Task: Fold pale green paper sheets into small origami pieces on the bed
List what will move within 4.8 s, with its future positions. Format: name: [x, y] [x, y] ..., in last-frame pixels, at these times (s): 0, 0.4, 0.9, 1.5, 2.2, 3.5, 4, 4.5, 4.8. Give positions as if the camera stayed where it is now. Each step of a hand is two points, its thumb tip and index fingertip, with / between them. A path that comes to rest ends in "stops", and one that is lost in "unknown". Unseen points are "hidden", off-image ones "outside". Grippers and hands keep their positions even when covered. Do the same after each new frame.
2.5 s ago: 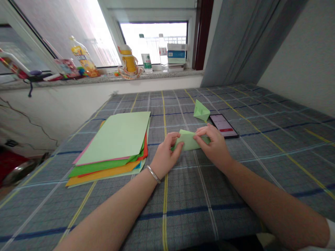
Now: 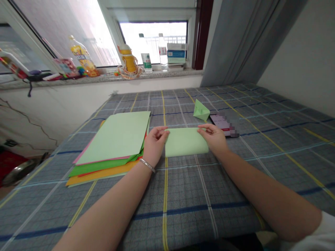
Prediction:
left hand: [169, 132]/[167, 129] [169, 132]/[167, 133] [168, 139]/[170, 140] [170, 142]/[177, 142] [183, 148]/[181, 140] [169, 160]/[171, 140] [176, 161]/[176, 144] [183, 156]/[183, 156] [185, 156]/[183, 155]
right hand: [197, 130]/[198, 128] [195, 131]/[194, 130] [193, 136]/[192, 136] [190, 138]/[190, 138] [183, 154]/[190, 139] [197, 158]/[197, 134] [196, 159]/[191, 139] [190, 155]/[189, 155] [189, 154]/[189, 154]

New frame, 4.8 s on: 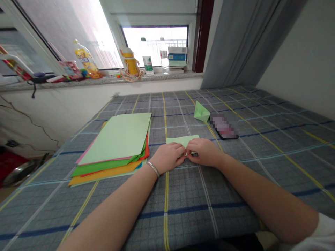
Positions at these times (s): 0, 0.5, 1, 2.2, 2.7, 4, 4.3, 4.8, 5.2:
left hand: [186, 157]/[183, 156] [181, 153]/[181, 142] [184, 156]/[183, 154] [177, 143]/[176, 142] [182, 146]/[182, 146] [170, 146]/[167, 148] [176, 149]/[170, 142] [174, 145]/[170, 146] [172, 145]/[173, 146]
right hand: [190, 155]/[189, 155] [188, 160]/[185, 157] [188, 152]/[188, 153] [192, 143]/[192, 144] [188, 146]/[190, 149] [201, 150]/[204, 149] [200, 155]/[196, 139] [204, 137]/[200, 127] [207, 136]/[206, 136]

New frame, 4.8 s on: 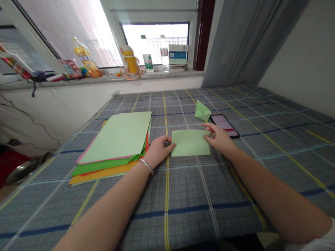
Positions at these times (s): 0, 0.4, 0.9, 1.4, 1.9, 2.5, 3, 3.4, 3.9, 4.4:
pale green half-folded paper sheet: [190, 143] [191, 139] [190, 145] [189, 144] [184, 138] stops
left hand: [175, 144]/[171, 146] [173, 144]/[174, 145] [178, 157]/[180, 149] [174, 145]/[175, 145] [171, 143]/[169, 144] [175, 146]/[176, 143] [174, 148]/[174, 147] [176, 146]/[173, 148] [177, 149]/[176, 144] [174, 149]/[175, 142]
right hand: [205, 136]/[201, 126] [208, 135]/[207, 135] [205, 145]/[196, 133] [202, 143]/[201, 123] [201, 151]/[192, 140] [194, 161]/[185, 155] [189, 146]/[193, 147] [188, 143]/[193, 144] [189, 142]/[194, 142] [190, 141]/[195, 143]

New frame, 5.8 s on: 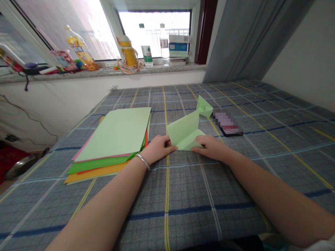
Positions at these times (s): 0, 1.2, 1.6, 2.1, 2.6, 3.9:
left hand: [176, 148]/[172, 148] [174, 147]/[174, 146] [176, 145]/[172, 140] [175, 144]/[162, 119] [180, 143]/[183, 141] [184, 143]/[189, 138]
right hand: [191, 149]/[195, 152] [192, 142]/[197, 141] [192, 142]/[196, 134] [193, 141]/[194, 137] [193, 140]/[193, 136] [190, 142]/[192, 141]

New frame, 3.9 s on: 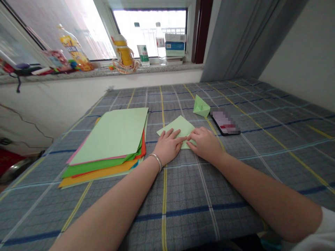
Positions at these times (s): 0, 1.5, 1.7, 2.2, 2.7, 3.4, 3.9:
left hand: [182, 143]/[187, 138] [173, 146]/[182, 139] [171, 146]/[181, 140] [170, 149]/[183, 142] [181, 148]/[184, 146] [179, 143]/[177, 144] [171, 139]/[173, 140]
right hand: [188, 142]/[190, 141] [205, 151]/[210, 145] [208, 151]/[212, 145] [193, 151]/[192, 136] [185, 147]/[187, 147] [192, 142]/[193, 144] [204, 136]/[204, 138]

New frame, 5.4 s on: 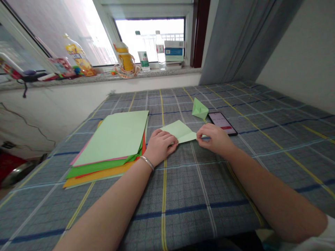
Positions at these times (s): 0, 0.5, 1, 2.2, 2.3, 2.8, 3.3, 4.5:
pale green half-folded paper sheet: [181, 132] [183, 132] [182, 132] [177, 132] [177, 130] [172, 125] [178, 128] [183, 142]
left hand: [177, 143]/[176, 144] [174, 142]/[172, 144] [170, 145]/[169, 146] [174, 142]/[181, 136] [169, 139]/[179, 132] [172, 131]/[176, 126] [170, 129]/[174, 125] [169, 143]/[166, 132]
right hand: [200, 138]/[199, 140] [206, 135]/[205, 137] [206, 137]/[206, 139] [199, 138]/[196, 136] [198, 137]/[197, 128] [192, 141]/[194, 124] [193, 134]/[191, 128] [198, 145]/[197, 129]

